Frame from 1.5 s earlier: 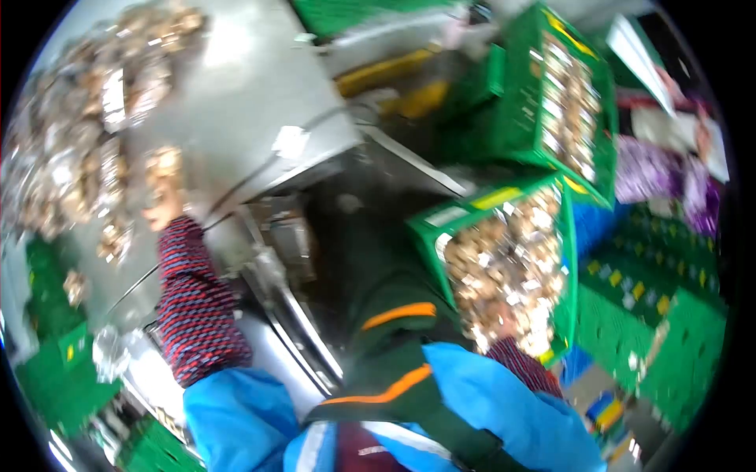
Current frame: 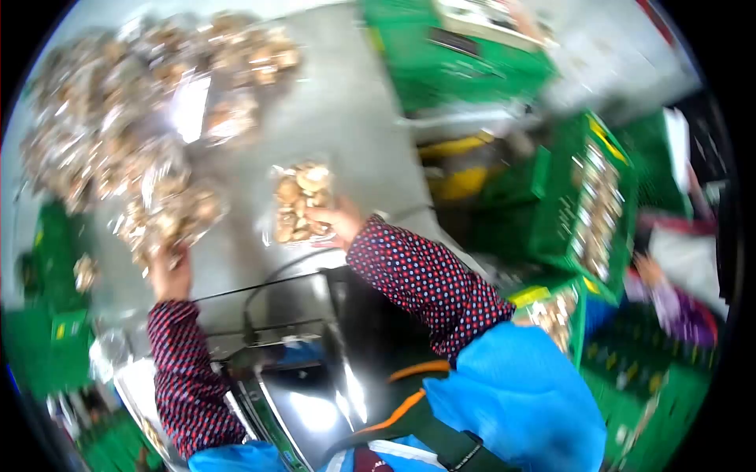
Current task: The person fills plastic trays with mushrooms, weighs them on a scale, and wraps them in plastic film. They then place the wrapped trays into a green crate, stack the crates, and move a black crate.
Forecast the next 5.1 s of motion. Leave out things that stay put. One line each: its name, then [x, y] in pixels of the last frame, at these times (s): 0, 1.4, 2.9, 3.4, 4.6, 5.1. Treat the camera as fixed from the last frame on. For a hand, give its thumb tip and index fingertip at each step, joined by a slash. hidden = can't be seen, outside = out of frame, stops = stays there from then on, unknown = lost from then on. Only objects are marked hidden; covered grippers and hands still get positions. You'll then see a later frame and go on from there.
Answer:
wrapped tray of mushrooms: [301, 203] [550, 401] [539, 399] stops
wrapped tray of mushrooms: [180, 216] [222, 221] [227, 203] [227, 203] [205, 339] [474, 256]
left hand: [159, 243]/[164, 239] [202, 287]/[221, 280] [258, 342]/[258, 316] [233, 237]/[191, 233] [168, 361]/[168, 323] [197, 387]/[204, 358]
right hand: [310, 213]/[308, 196] [546, 393]/[560, 407] [483, 419]/[508, 405] [394, 187]/[386, 190] [349, 168]/[351, 162] [524, 287]/[520, 266]

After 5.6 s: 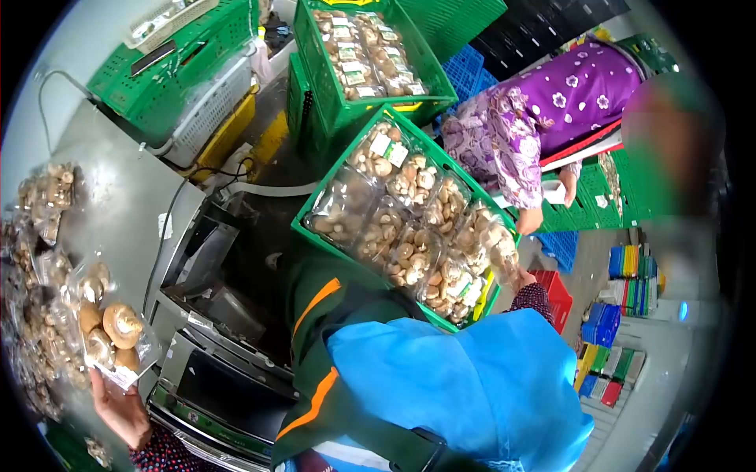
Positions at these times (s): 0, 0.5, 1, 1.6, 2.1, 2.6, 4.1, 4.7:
wrapped tray of mushrooms: [499, 248] [503, 247] [483, 240] [487, 237] [487, 237] [487, 237] hidden hidden
wrapped tray of mushrooms: [110, 330] [113, 330] [128, 313] [428, 205] [459, 293] [451, 286] [370, 260] hidden
left hand: [91, 372]/[98, 352] [90, 374]/[98, 352] [98, 349]/[106, 328] [258, 322]/[242, 268] [115, 364]/[112, 345] [123, 381]/[118, 362] outside outside
right hand: [517, 267]/[509, 268] [519, 262]/[519, 263] [486, 252]/[494, 245] [437, 192]/[407, 185] [490, 281]/[486, 289] [463, 267]/[458, 268] [293, 202]/[283, 187] [271, 277]/[259, 270]

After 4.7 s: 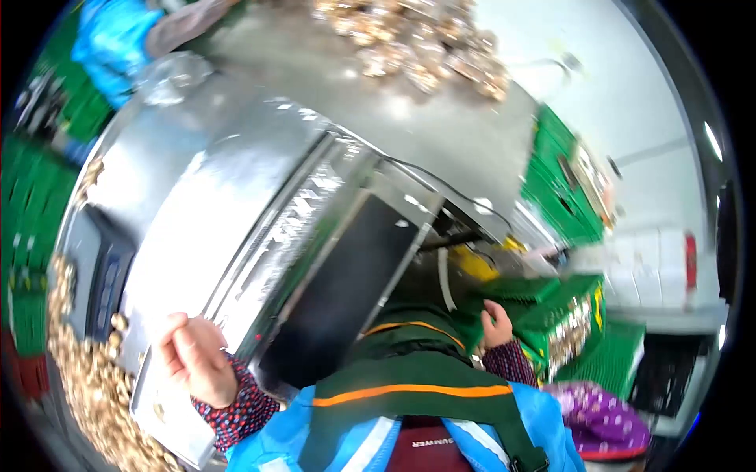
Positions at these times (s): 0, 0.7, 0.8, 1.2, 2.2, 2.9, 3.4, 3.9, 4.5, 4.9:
clear plastic tray: hidden outside outside outside hidden [123, 461] [124, 339] [128, 336] [138, 392] [114, 345]
left hand: [176, 335]/[178, 310] [158, 453]/[159, 460] [197, 461]/[198, 467] outside unknown
right hand: [485, 313]/[487, 303] [427, 271]/[421, 261] [420, 273]/[412, 269] [300, 346]/[293, 348] unknown

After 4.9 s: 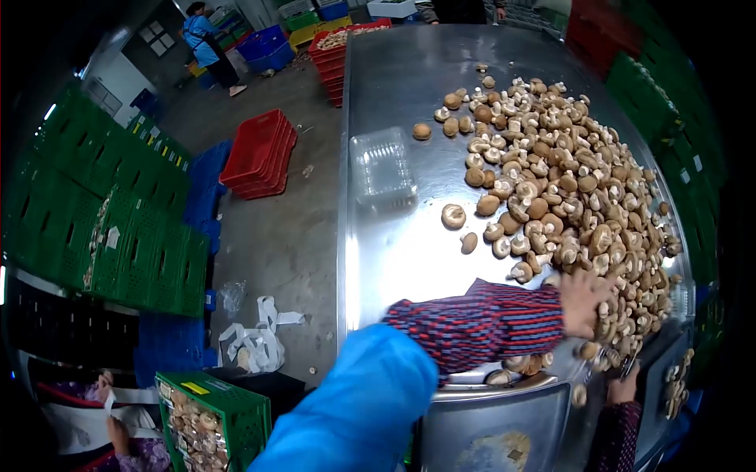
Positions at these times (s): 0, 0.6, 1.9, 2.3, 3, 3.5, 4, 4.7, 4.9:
clear plastic tray: [605, 354] [575, 334] [584, 356] outside [496, 471] stops
small mushroom: hidden hidden hidden hidden [504, 435] [394, 361] stops
white-stemmed mushroom: hidden hidden hidden hidden hidden [470, 469] [470, 469] [477, 454] [477, 440]
left hand: [584, 334]/[605, 270] [585, 292]/[570, 249] [555, 410]/[614, 336] outside/[530, 470] outside/[543, 470] [432, 354]/[381, 249] [429, 409]/[430, 343] [488, 461]/[506, 455] [490, 449]/[511, 434]
right hand: [612, 368]/[627, 355] [617, 317]/[601, 317] [585, 405]/[597, 385] outside outside outside outside outside outside

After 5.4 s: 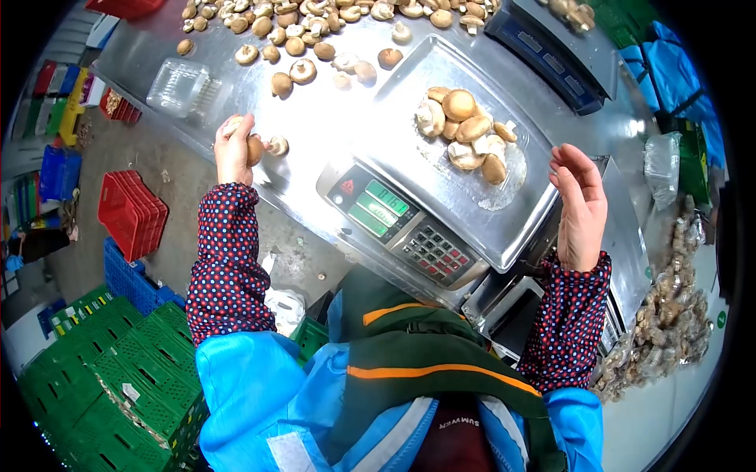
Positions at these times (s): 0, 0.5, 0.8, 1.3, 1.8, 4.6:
large brown mushroom: [252, 150] [281, 99] [453, 139] [443, 132] [450, 136] hidden
white-stemmed mushroom: [299, 125] [273, 156] [262, 170] stops
left hand: [253, 116]/[237, 117] [285, 105]/[288, 90] [436, 159]/[474, 114] [347, 89]/outside [436, 144]/[450, 63] [235, 311]/[222, 297]
right hand: [562, 169]/[563, 149] [547, 169]/[545, 150] [538, 170]/[536, 153] [558, 180]/[567, 161] [501, 179]/[509, 151] [643, 389]/[668, 361]

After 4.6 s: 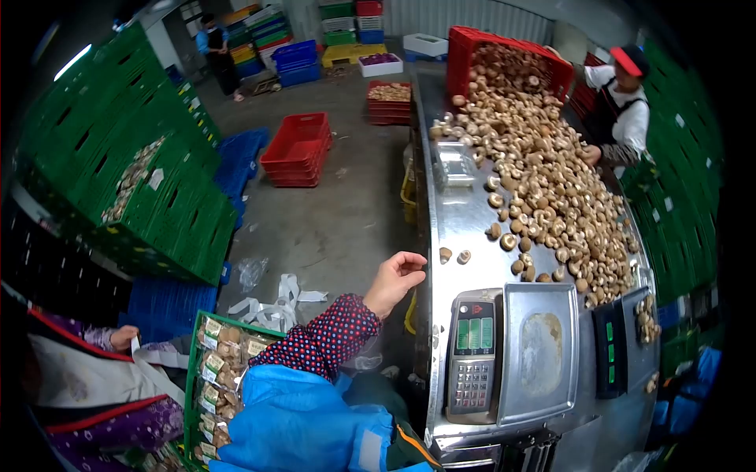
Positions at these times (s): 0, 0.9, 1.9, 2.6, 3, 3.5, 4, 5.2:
left hand: [426, 271]/[427, 260] outside unknown
right hand: outside/[607, 471] outside unknown

